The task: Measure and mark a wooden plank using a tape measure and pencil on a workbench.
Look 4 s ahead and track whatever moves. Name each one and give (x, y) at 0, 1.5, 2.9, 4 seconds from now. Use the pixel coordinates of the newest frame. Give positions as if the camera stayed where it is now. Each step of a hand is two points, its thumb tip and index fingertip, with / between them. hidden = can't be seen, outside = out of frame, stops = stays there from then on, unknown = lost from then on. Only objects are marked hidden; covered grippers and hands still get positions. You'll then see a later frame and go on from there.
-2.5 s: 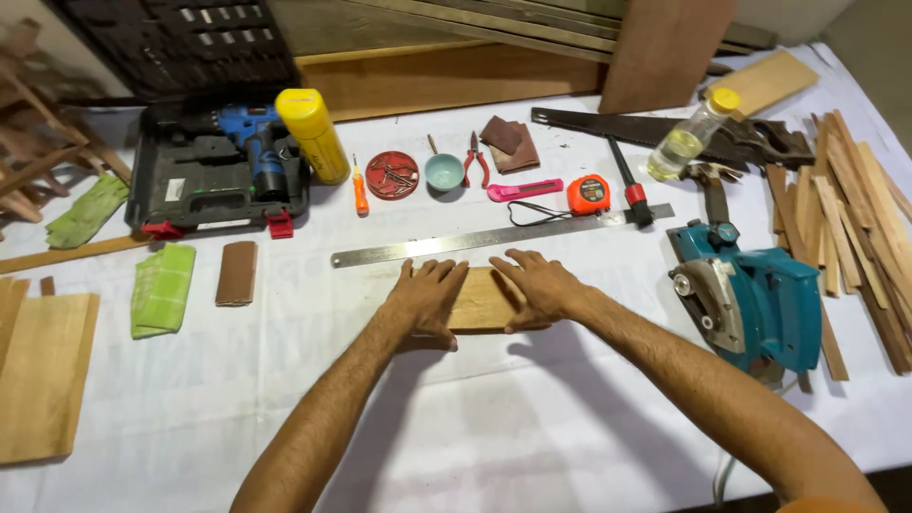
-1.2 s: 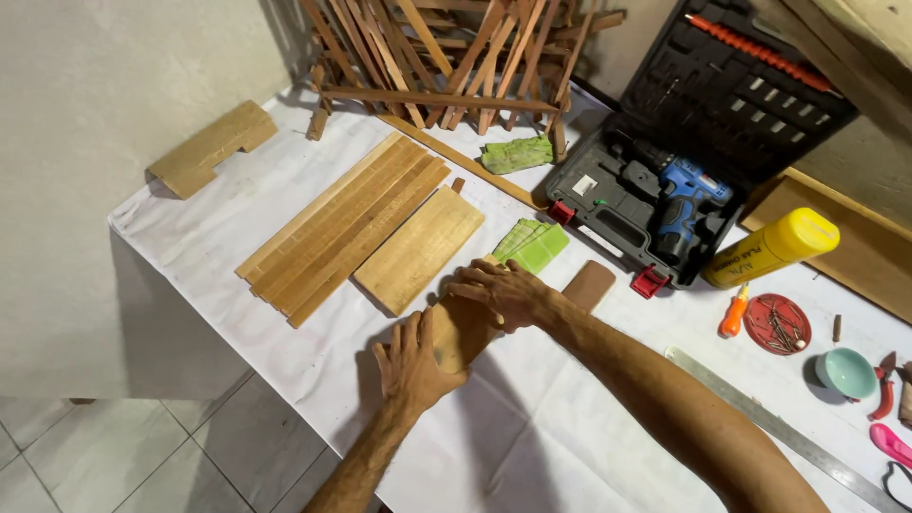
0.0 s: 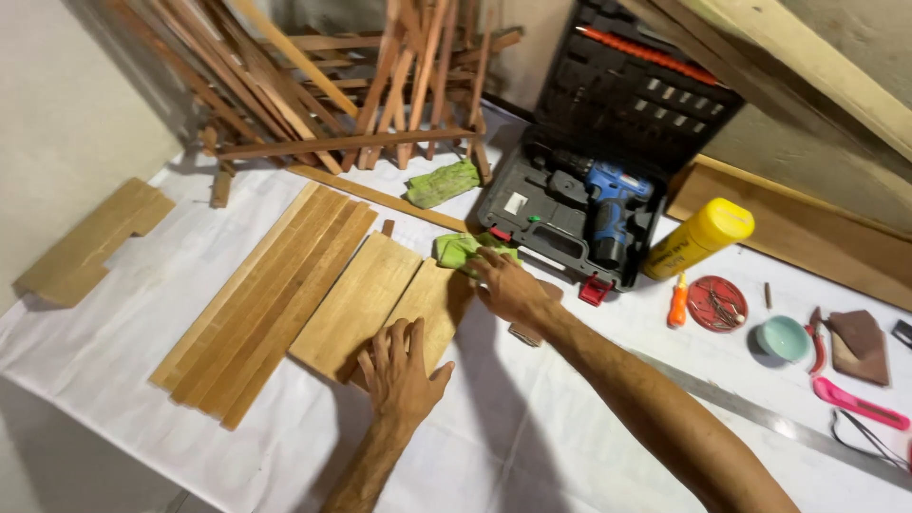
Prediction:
bright green folded cloth: (467, 251) (498, 265) stops
left hand: (448, 367)/(417, 321) (873, 506)/(885, 484) outside outside
right hand: (477, 289)/(470, 262) outside outside outside

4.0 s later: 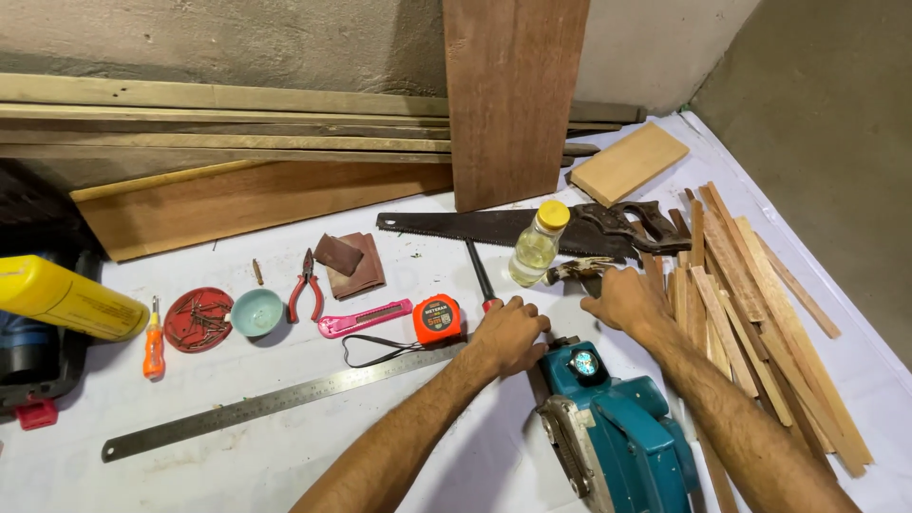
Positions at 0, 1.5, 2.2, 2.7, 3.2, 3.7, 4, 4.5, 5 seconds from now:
claw hammer: (591, 278) (373, 455) (435, 463) stops
left hand: (540, 352)/(539, 332) (345, 472)/(338, 446) (398, 489)/(406, 457) outside/(322, 486) outside/(117, 506) outside outside outside outside
right hand: (584, 304)/(615, 298) (387, 488)/(390, 456) (429, 497)/(447, 459) (358, 504)/(361, 457) outside/(152, 483) outside/(25, 487) outside outside outside

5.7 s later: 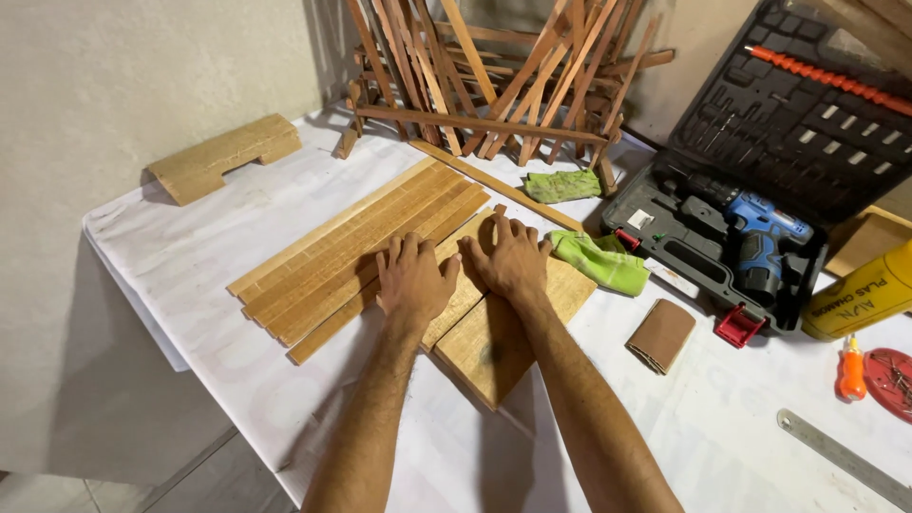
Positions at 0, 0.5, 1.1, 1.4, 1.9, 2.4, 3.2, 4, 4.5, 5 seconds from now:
light wooden plank: (465, 278) (469, 274) (475, 295) (573, 337) (730, 446) (736, 486) (702, 494) (689, 493) stops
thin wooden strip: (373, 289) (373, 289) (373, 289) (373, 289) (373, 289) (373, 289) (373, 289) (373, 289) (373, 289) (398, 254)
left hand: (458, 260)/(431, 246) (457, 256)/(422, 243) (473, 273)/(443, 241) (565, 330)/(537, 298) (743, 458)/(720, 417) (783, 511)/(741, 462) outside/(743, 462) (552, 356)/(529, 327) (451, 293)/(439, 262) (398, 271)/(396, 249)
right hand: (466, 241)/(497, 216) (482, 237)/(512, 200) (501, 261)/(538, 209) (610, 333)/(626, 284) (805, 473)/(821, 423) (804, 482)/(819, 415) (836, 483)/(822, 419) (595, 367)/(569, 314) (498, 300)/(465, 262) (448, 273)/(417, 236)

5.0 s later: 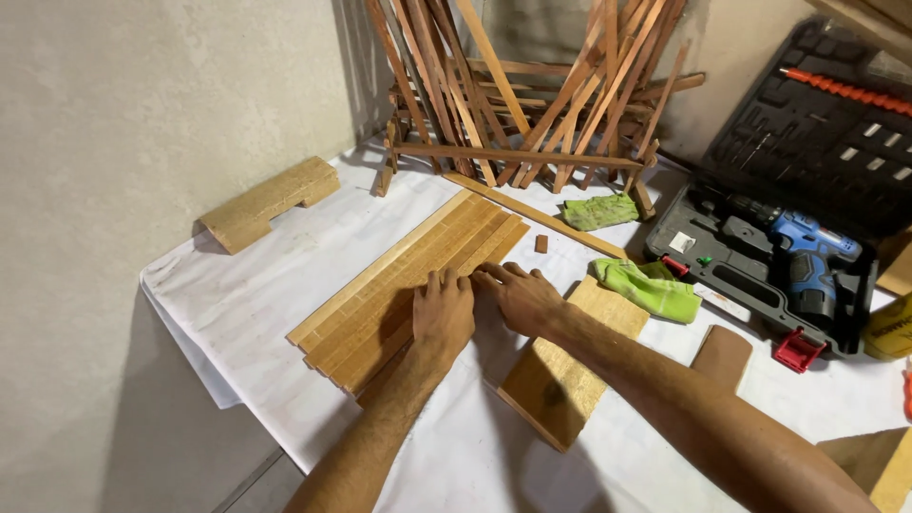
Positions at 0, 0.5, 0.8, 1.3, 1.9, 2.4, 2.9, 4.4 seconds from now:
thin wooden strip: (463, 292) (498, 291) (653, 307) outside outside outside outside outside
left hand: (460, 307)/(457, 285) (490, 293)/(474, 283) (610, 319)/(576, 304) outside/(906, 426) outside outside outside outside
right hand: (511, 308)/(477, 272) (533, 287)/(518, 272) (681, 307)/(683, 287) outside outside outside outside outside

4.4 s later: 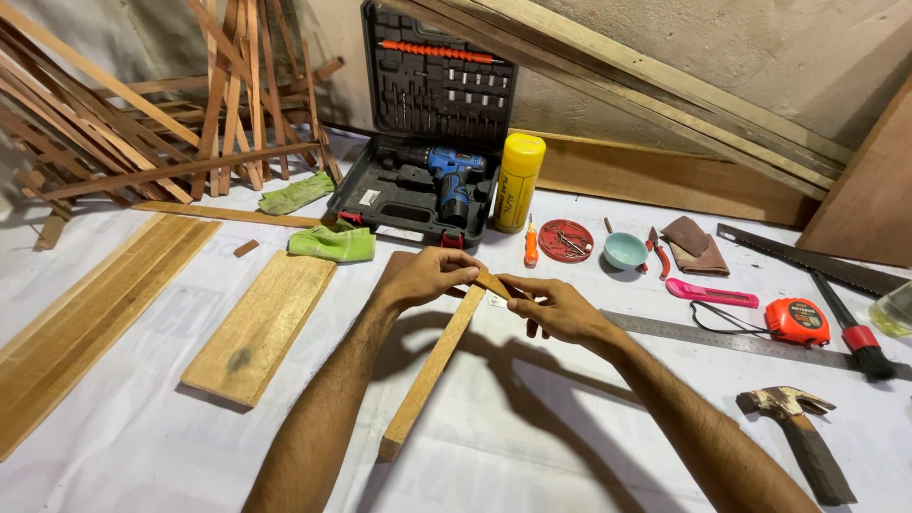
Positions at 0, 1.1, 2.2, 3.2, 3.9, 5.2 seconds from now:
light wooden plank: (435, 363) (435, 363) (448, 406) (441, 402) (428, 410) (420, 369)
thin wooden strip: (499, 286) (640, 381) (641, 387) (657, 392) (629, 379) (661, 399)
left hand: (477, 275)/(483, 273) (484, 283)/(484, 278) (499, 359)/(479, 313) (518, 328)/(507, 299) (486, 371)/(468, 308) (680, 346)/(673, 321)
right hand: (508, 305)/(498, 278) (512, 327)/(504, 299) (519, 349)/(517, 320) (528, 331)/(525, 313) (537, 355)/(536, 338) (755, 356)/(757, 319)

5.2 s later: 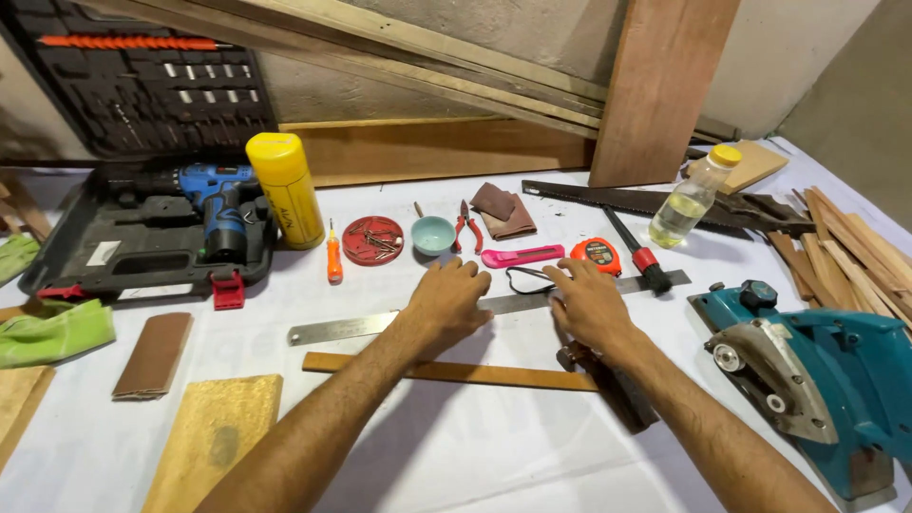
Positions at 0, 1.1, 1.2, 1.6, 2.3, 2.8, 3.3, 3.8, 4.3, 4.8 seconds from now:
light wooden plank: (217, 445) (217, 445) (217, 445) (217, 445) (217, 445) (217, 445) (217, 445) (217, 445) (237, 498) (260, 452)
orange tape measure: (597, 256) (526, 301) (503, 313) (391, 362) (300, 352) (316, 370) (324, 383) (323, 382) (344, 354) (343, 329)
left hand: (487, 317)/(476, 294) (505, 333)/(506, 301) (482, 345)/(481, 314) (381, 411)/(367, 347) (269, 365)/(274, 367) (277, 368)/(270, 351) (285, 370)/(276, 365) (280, 371)/(274, 370) (285, 438)/(274, 363) (244, 378)/(189, 351)
right hand: (553, 302)/(547, 267) (538, 328)/(511, 278) (513, 342)/(485, 292) (391, 404)/(367, 341) (294, 369)/(291, 335) (296, 377)/(293, 349) (304, 385)/(297, 356) (299, 382)/(296, 359) (328, 348)/(315, 342) (324, 314)/(311, 320)

